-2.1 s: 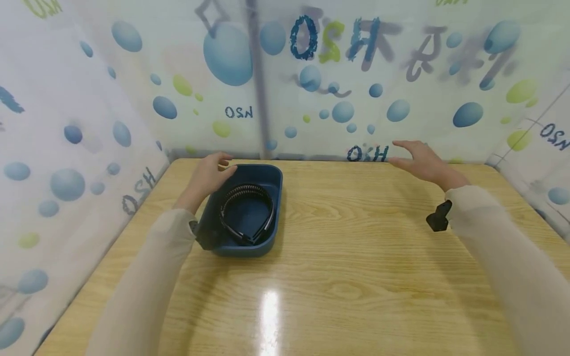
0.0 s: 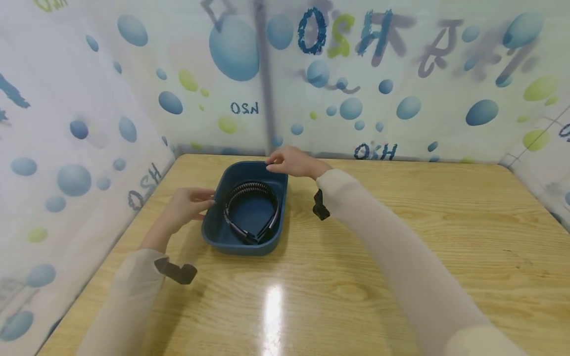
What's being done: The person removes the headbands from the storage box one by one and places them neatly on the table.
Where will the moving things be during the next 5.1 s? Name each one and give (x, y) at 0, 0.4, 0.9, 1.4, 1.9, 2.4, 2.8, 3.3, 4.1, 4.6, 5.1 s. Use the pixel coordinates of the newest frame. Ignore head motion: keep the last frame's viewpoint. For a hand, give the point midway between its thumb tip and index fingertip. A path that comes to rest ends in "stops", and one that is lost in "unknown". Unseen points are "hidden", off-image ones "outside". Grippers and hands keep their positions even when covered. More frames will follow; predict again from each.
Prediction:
thin black headband: (251, 207) (251, 207) (251, 207) (251, 207) (252, 207) (252, 205) (253, 202) (264, 191) (296, 182) (313, 181) (323, 188)
right hand: (262, 166) (253, 171) (251, 181) (250, 184) (251, 182) (252, 180) (254, 176) (261, 164) (292, 155) (312, 156) (321, 164)

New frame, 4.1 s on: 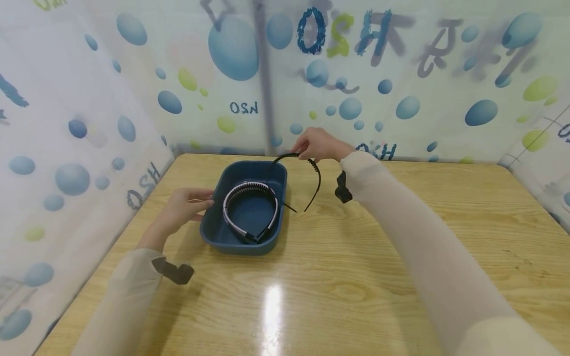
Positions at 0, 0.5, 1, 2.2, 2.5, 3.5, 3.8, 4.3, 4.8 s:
thin black headband: (295, 182) (312, 180) (322, 187) stops
right hand: (291, 155) (311, 156) (320, 164) (318, 167) (319, 168) (318, 169) (316, 163) (305, 156) (287, 159)

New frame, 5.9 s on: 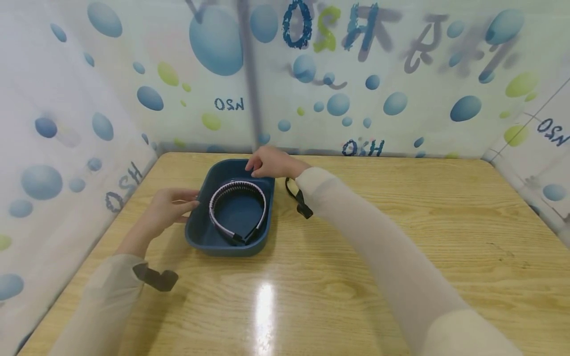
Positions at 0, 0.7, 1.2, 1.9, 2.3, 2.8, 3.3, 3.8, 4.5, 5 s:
pink toothed headband: (238, 211) (238, 211) (238, 211) (238, 211) (238, 210) (238, 207) (238, 204) (243, 196) (270, 177) (294, 175)
right hand: (244, 173) (238, 176) (228, 181) (231, 183) (233, 181) (232, 178) (232, 171) (237, 163) (266, 148) (292, 148)

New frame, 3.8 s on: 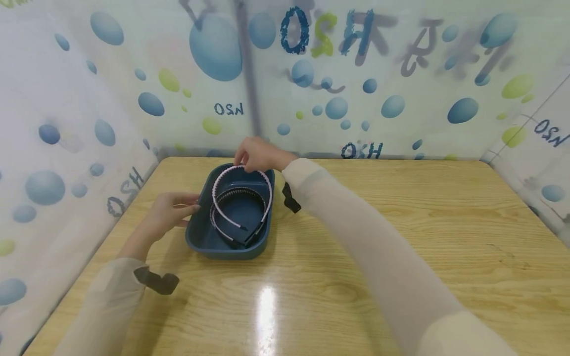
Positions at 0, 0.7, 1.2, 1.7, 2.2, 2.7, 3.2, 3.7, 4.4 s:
pink toothed headband: (242, 199) (270, 180) (293, 178) (316, 181) (338, 184) (355, 191) stops
right hand: (236, 167) (265, 151) (291, 151) (314, 154) (337, 159) (352, 167) (356, 170) (353, 168) (351, 170)

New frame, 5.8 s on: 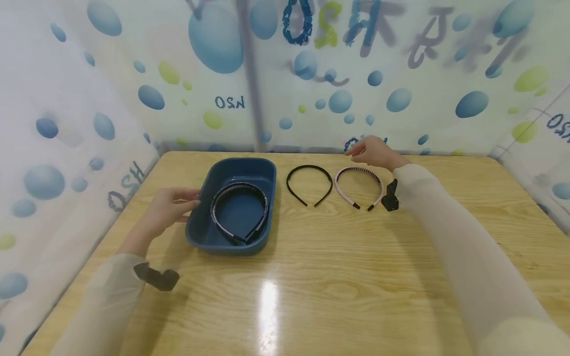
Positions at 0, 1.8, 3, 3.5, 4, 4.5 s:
right hand: (345, 157) (244, 172) (238, 184) (239, 185) (239, 182) (237, 178)

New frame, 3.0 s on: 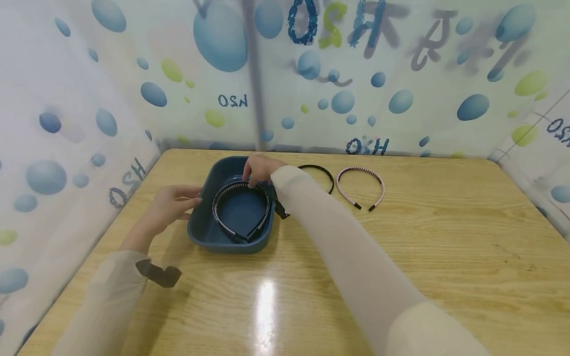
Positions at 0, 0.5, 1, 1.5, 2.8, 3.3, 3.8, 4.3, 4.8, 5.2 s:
black toothed headband: (241, 211) (241, 211) (242, 210) (242, 206) (245, 192) (255, 189) (278, 184) (303, 186) (326, 188) (342, 191)
right hand: (241, 183) (241, 184) (242, 181) (240, 176) (242, 158) (251, 154) (273, 151) (299, 153) (321, 158) (338, 161)

